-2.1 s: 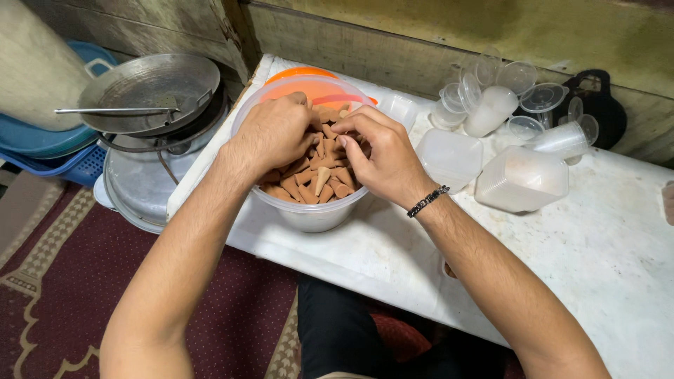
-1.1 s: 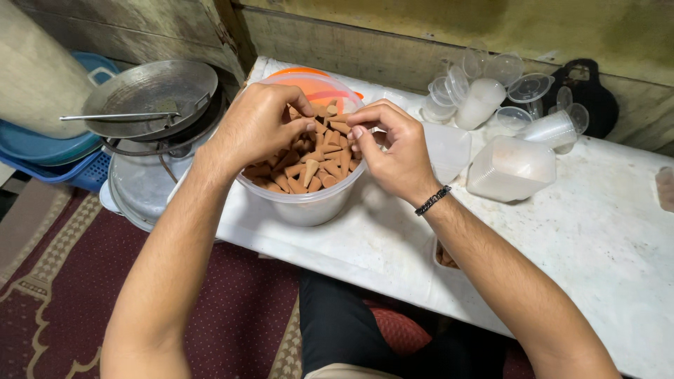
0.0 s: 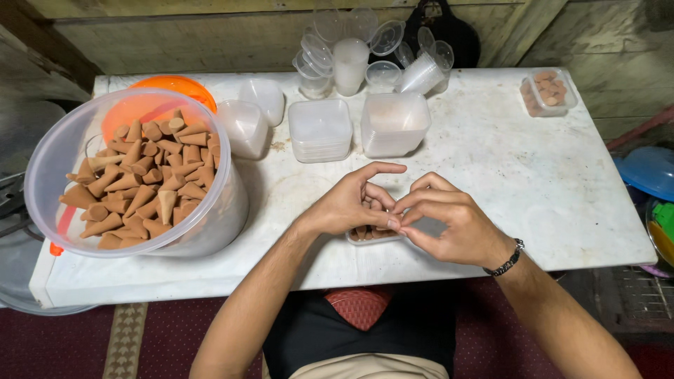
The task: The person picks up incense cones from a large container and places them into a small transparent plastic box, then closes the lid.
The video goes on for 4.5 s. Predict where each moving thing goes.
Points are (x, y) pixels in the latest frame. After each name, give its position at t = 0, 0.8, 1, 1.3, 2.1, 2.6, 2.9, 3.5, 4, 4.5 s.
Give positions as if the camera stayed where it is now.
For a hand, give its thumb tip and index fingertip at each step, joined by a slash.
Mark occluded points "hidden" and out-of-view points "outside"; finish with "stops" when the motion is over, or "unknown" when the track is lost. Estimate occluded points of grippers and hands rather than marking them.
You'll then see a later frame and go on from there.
left hand: (398, 235)/(405, 171) (349, 191)/(348, 176) (350, 191)/(349, 177) (351, 191)/(350, 178) (356, 192)/(355, 177) (531, 201)/(498, 189) (543, 260)/(523, 242) (214, 233)/(244, 177) (101, 178)/(98, 162) (96, 167)/(104, 164)
right hand: (397, 227)/(400, 227) (389, 230)/(390, 228) (387, 229)/(388, 227) (388, 226)/(389, 222) (392, 225)/(395, 220) (379, 227)/(380, 216) (374, 229)/(375, 219) (334, 216)/(335, 202) (148, 164)/(133, 163) (177, 173)/(156, 164)

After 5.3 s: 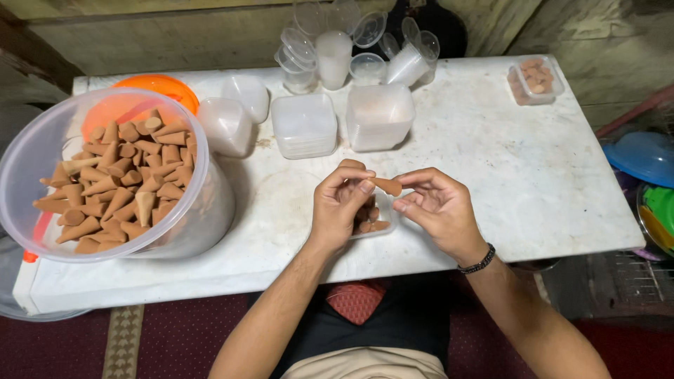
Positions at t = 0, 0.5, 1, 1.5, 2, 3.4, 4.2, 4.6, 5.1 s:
brown incense cone: (388, 185) (389, 212) (384, 224) (379, 227) stops
brown incense cone: hidden hidden hidden hidden hidden hidden hidden (158, 170) (375, 216)
left hand: (370, 182)/(374, 177) (352, 207)/(347, 185) (350, 206)/(346, 185) (350, 206)/(347, 187) (351, 206)/(348, 188) (28, 188)/(27, 171) (47, 194)/(53, 165) (175, 175)/(150, 139) (374, 212)/(387, 159)
right hand: (397, 207)/(401, 183) (403, 216)/(397, 208) (391, 231)/(391, 231) (395, 222)/(391, 221) (391, 226)/(389, 224) (147, 146)/(120, 141) (151, 147)/(127, 145) (213, 124)/(202, 117) (384, 210)/(381, 203)

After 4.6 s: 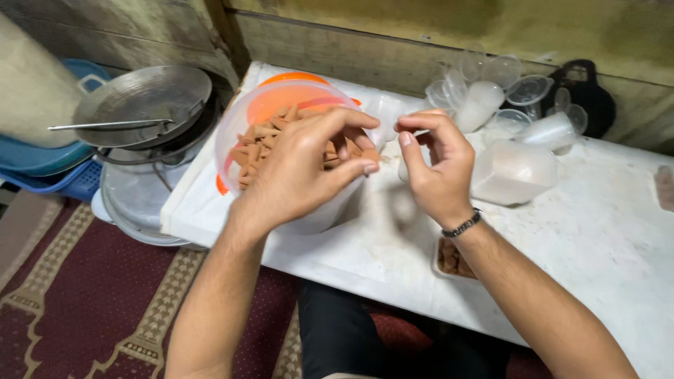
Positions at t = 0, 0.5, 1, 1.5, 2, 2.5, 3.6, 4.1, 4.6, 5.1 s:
brown incense cone: (368, 157) (513, 264) (516, 252) (489, 256) hidden hidden hidden hidden hidden hidden
left hand: (376, 165)/(376, 131) (512, 260)/(536, 214) (482, 231)/(487, 207) (468, 246)/(472, 228) (467, 241)/(471, 226) (467, 242)/(472, 228) (269, 130)/(276, 117) (249, 140)/(256, 131) (261, 145)/(261, 135) (256, 143)/(256, 130)
right hand: (405, 132)/(400, 125) (530, 263)/(531, 255) (520, 255)/(522, 251) (493, 262)/(498, 261) (491, 261)/(495, 258) (494, 261)/(497, 258) (347, 165)/(341, 167) (324, 133)/(314, 126) stops

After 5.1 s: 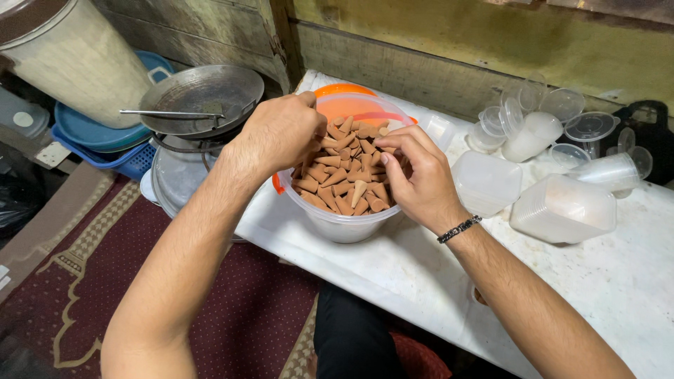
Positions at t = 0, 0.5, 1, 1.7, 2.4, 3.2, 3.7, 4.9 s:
brown incense cone: hidden hidden hidden hidden (537, 270) (544, 295) hidden hidden
left hand: (313, 148)/(314, 136) (298, 155)/(303, 146) (308, 166)/(309, 158) (320, 143)/(322, 137) (535, 275)/(549, 242) (513, 267)/(523, 240) (504, 268)/(512, 249) (514, 264)/(522, 249)
right hand: (387, 152)/(376, 143) (387, 153)/(377, 144) (387, 153)/(376, 144) (385, 153)/(374, 143) (583, 277)/(585, 263) (548, 305)/(547, 301) (526, 303)/(531, 303) (544, 302)/(547, 295)

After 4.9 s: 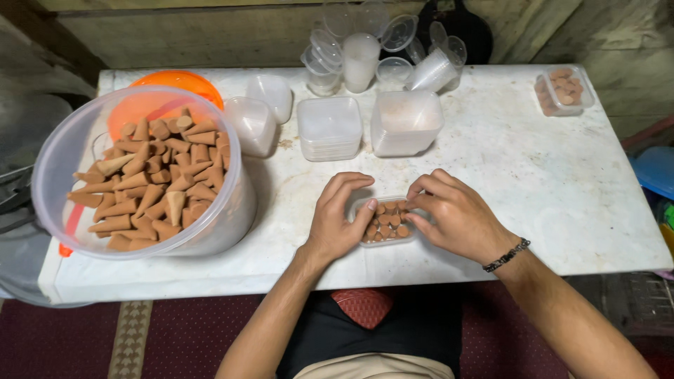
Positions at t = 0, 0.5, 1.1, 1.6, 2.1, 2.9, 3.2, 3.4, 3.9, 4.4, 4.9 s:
brown incense cone: hidden hidden hidden hidden hidden hidden hidden hidden (388, 229) (410, 220) (406, 219)
left hand: (372, 199)/(373, 182) (253, 223)/(247, 189) (90, 195)/(95, 175) (88, 193)/(84, 190) (76, 200)/(70, 199) (153, 206)/(155, 180) (146, 212)/(146, 194) (140, 206)/(128, 191) (378, 241)/(389, 182) (390, 210)/(393, 189) (402, 242)/(396, 236)
right hand: (413, 217)/(413, 210) (302, 188)/(299, 172) (146, 156)/(137, 158) (156, 154)/(142, 151) (165, 153)/(149, 150) (167, 151)/(151, 150) (159, 152)/(147, 149) (161, 146)/(141, 136) (397, 244)/(397, 233) (426, 222)/(421, 220) (415, 233)/(414, 230)

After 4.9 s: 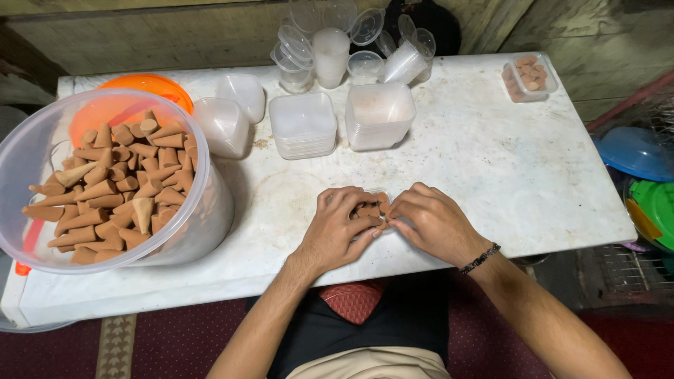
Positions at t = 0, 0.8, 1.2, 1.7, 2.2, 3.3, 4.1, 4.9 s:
clear plastic box lid: (302, 117) (302, 117) (302, 117) (302, 117) (302, 117) (303, 119) (298, 124) (366, 212)
left hand: (383, 231)/(377, 227) (380, 231)/(374, 229) (366, 225)/(364, 220) (346, 214)/(349, 189) (305, 163)/(280, 136) (308, 148)/(251, 103) (312, 144)/(273, 106) (327, 184)/(325, 168)
right hand: (395, 222)/(394, 220) (393, 225)/(393, 226) (404, 224)/(394, 223) (392, 220)/(389, 216) (361, 199)/(363, 192) (287, 148)/(294, 142) (304, 107)/(304, 106) (343, 236)/(350, 235)

